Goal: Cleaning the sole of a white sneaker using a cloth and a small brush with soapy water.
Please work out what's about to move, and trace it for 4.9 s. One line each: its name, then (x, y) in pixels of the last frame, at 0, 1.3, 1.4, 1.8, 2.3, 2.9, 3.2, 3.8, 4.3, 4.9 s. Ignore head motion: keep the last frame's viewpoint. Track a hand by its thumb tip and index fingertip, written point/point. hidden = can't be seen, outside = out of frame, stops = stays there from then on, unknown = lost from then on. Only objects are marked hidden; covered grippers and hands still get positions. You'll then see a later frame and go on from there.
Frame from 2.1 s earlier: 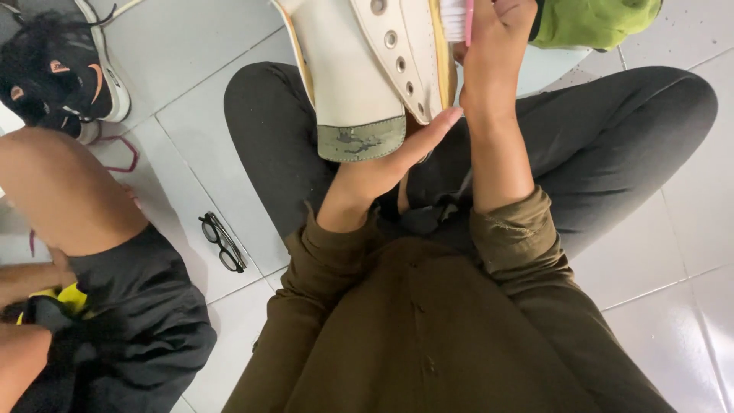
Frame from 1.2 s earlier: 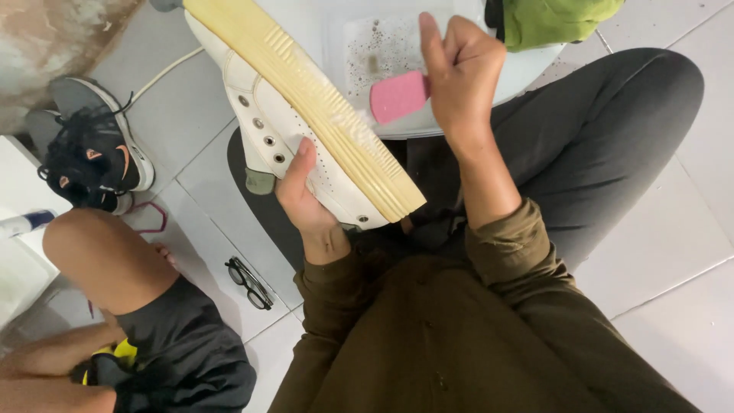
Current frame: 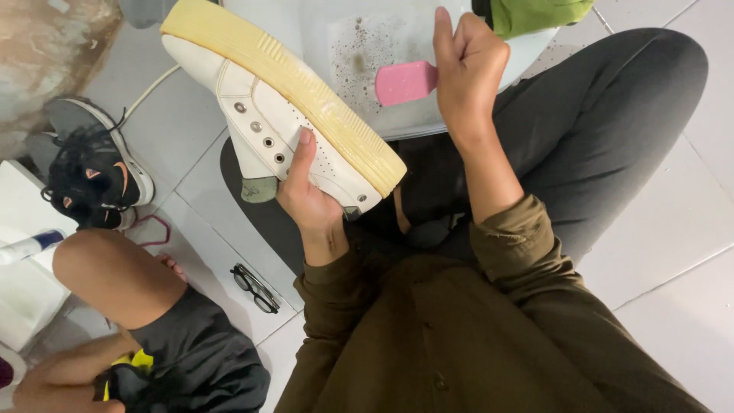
white sneaker with yellow sole: (283, 106) (323, 106) (324, 109) (327, 112) (323, 123) (322, 127) (328, 125) (326, 123) (333, 120) (317, 115)
small pink brush: (411, 83) (395, 77) (391, 70) (404, 39) (389, 47) (393, 49) (382, 59) (391, 76) (387, 100) (405, 160)
left hand: (307, 135)/(279, 110) (354, 152)/(339, 134) (352, 148)/(336, 127) (348, 154)/(340, 135) (343, 152)/(318, 116) (340, 155)/(312, 119) (346, 156)/(321, 121) (349, 153)/(325, 122) (356, 162)/(348, 144) (329, 134)/(318, 120)
right hand: (439, 19)/(461, 66) outside/(442, 49) outside/(441, 45) outside/(452, 30) outside/(443, 25) outside/(444, 28) outside/(437, 34) outside/(449, 46) (420, 39)/(446, 85) (433, 96)/(456, 143)

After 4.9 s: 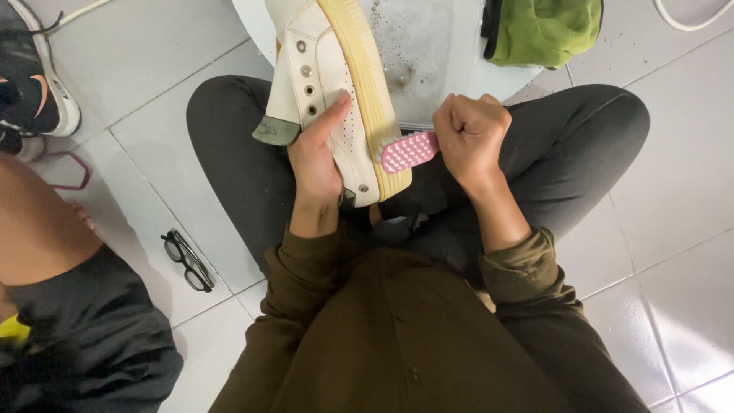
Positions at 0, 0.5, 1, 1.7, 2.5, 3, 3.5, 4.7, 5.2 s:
white sneaker with yellow sole: (337, 83) (354, 87) (323, 81) (322, 74) (328, 78) (337, 81) (345, 85) (351, 83) (359, 90)
small pink brush: (413, 149) (423, 84) (443, 87) (416, 102) (413, 72) (409, 61) (415, 37) (442, 11) (418, 35)
left hand: (347, 105)/(334, 89) (363, 105)/(348, 79) (322, 90)/(308, 60) (325, 78)/(308, 56) (335, 87)/(318, 64) (346, 97)/(324, 65) (355, 97)/(335, 73) (371, 107)/(347, 82) (376, 116)/(353, 78)
right hand: (454, 95)/(466, 144) (473, 24)/(477, 69) (477, 52)/(495, 87) (452, 57)/(472, 88) (450, 37)/(471, 63) (445, 16)/(470, 52) outside/(471, 41) outside/(481, 33) (464, 5)/(487, 42)

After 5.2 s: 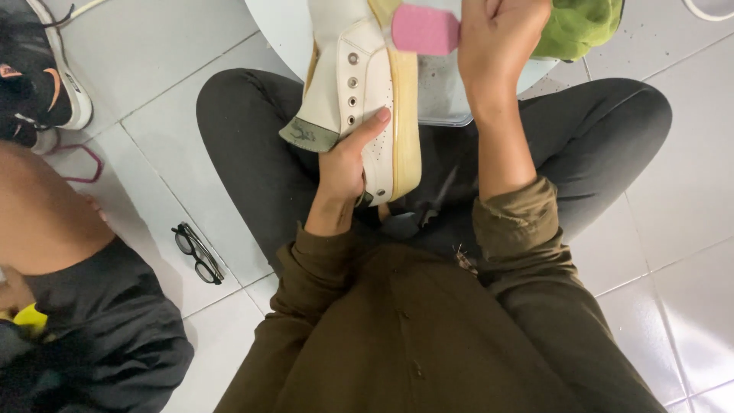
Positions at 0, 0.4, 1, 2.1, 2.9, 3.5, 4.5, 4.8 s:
white sneaker with yellow sole: (368, 87) (355, 82) (332, 79) (319, 75) (319, 85) (324, 59) (334, 91) (328, 107)
small pink brush: (429, 30) (422, 101) (421, 145) (428, 139) (443, 84) (421, 188) (460, 10) (409, 28)
left hand: (385, 113)/(362, 74) (364, 105)/(355, 83) (330, 79)/(328, 65) (316, 73)/(310, 55) (293, 71)/(301, 46) (306, 53)/(313, 38) (349, 132)/(315, 67) (321, 140)/(303, 69)
right hand: outside/(501, 37) (465, 51)/(480, 90) (458, 74)/(478, 114) (472, 75)/(490, 121) (496, 30)/(506, 84) (430, 127)/(433, 100) (485, 18)/(466, 39) (434, 62)/(432, 26)

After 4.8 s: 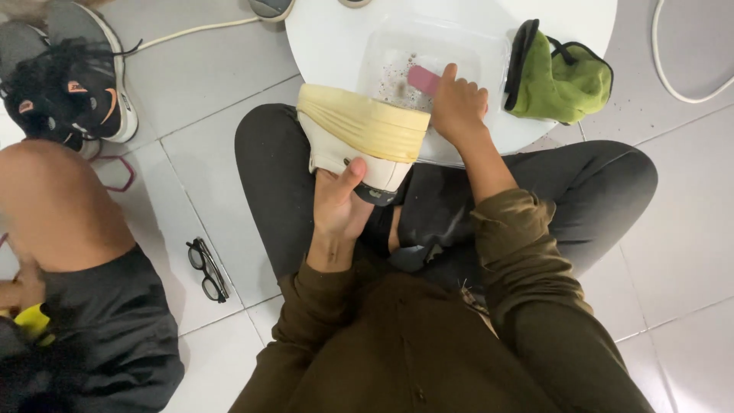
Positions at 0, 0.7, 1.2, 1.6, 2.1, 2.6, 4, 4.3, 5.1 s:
white sneaker with yellow sole: (361, 135) (363, 148) (336, 143) (315, 146) (331, 147) (340, 140) (354, 138) stops
small pink brush: (427, 81) (407, 90) (423, 108) (429, 98) (454, 87) (453, 106) (449, 110) (464, 111) (464, 116)
left hand: (355, 161)/(342, 104) (377, 183)/(358, 125) (380, 220)/(369, 168) (381, 232)/(372, 191) (401, 173)/(388, 141) (411, 160)/(408, 137) (428, 169)/(429, 144) (422, 163)/(419, 136) (425, 165)/(422, 135)
right hand: (447, 111)/(447, 81) (444, 99)/(431, 97) (448, 105)/(456, 117) (463, 94)/(461, 119) (477, 73)/(492, 100) (468, 84)/(491, 102) (471, 85)/(492, 108) (483, 92)/(504, 113) (483, 92)/(505, 115)

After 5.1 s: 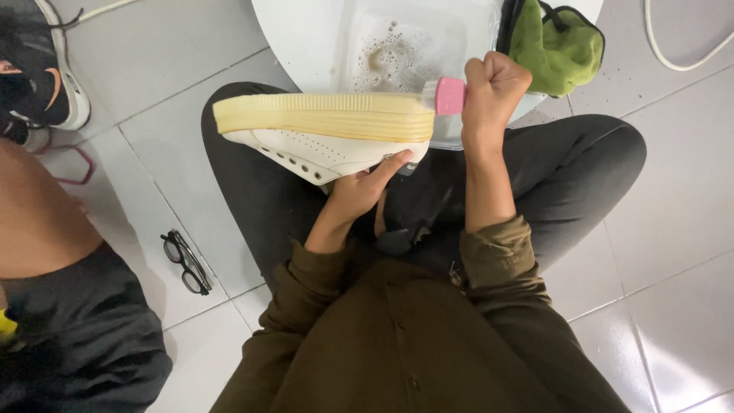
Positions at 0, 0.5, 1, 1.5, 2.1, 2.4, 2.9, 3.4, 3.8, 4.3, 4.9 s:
white sneaker with yellow sole: (328, 131) (321, 131) (317, 134) (332, 131) (330, 128) (322, 134) (318, 135) (332, 125) (327, 128) (345, 132) (349, 128)
small pink brush: (451, 96) (451, 97) (453, 96) (439, 99) (452, 90) (452, 96) (442, 98) (463, 90) (498, 98) (481, 103) (440, 111)
left hand: (410, 155)/(406, 121) (409, 162)/(405, 129) (403, 157)/(396, 124) (415, 164)/(412, 131) (411, 159)/(405, 125) (407, 159)/(403, 124) (405, 158)/(402, 130) (400, 150)/(402, 132) (371, 153)/(317, 100) (416, 167)/(409, 129) (436, 163)/(436, 129)
right hand: (472, 69)/(495, 96) (470, 68)/(492, 97) (476, 71)/(495, 97) (473, 55)/(493, 90) (476, 70)/(496, 95) (478, 70)/(497, 97) (472, 67)/(493, 94) (496, 67)/(510, 102) (507, 65)/(512, 115) (514, 37)/(531, 99) (485, 38)/(501, 100)

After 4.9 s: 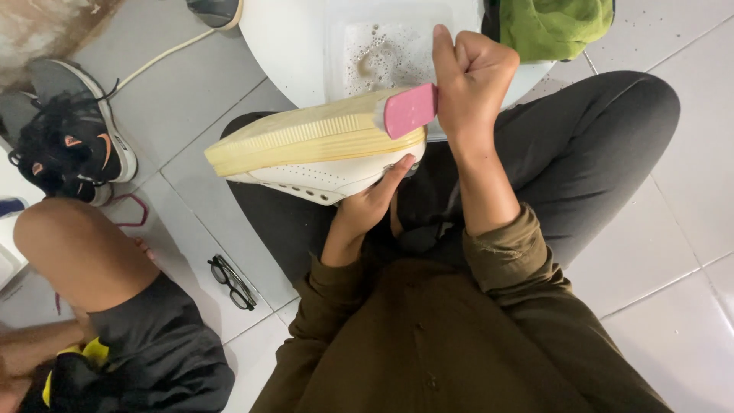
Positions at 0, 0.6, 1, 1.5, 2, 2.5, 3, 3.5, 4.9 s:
white sneaker with yellow sole: (321, 146) (316, 142) (294, 152) (306, 150) (318, 151) (318, 153) (314, 154) (315, 147) (325, 154)
small pink brush: (413, 109) (411, 113) (415, 102) (404, 112) (416, 111) (434, 95) (415, 123) (415, 125) (426, 118)
left hand: (414, 162)/(406, 129) (414, 155)/(408, 129) (409, 151)/(394, 130) (412, 155)/(400, 128) (411, 161)/(401, 133) (404, 163)/(391, 133) (395, 165)/(386, 141) (394, 163)/(381, 136) (407, 170)/(398, 141)
right hand: (441, 28)/(471, 85) (447, 31)/(470, 84) (455, 30)/(474, 83) (446, 32)/(466, 84) (442, 30)/(470, 78) (454, 42)/(474, 82) (446, 57)/(467, 102) (445, 61)/(465, 105) (451, 46)/(476, 91)

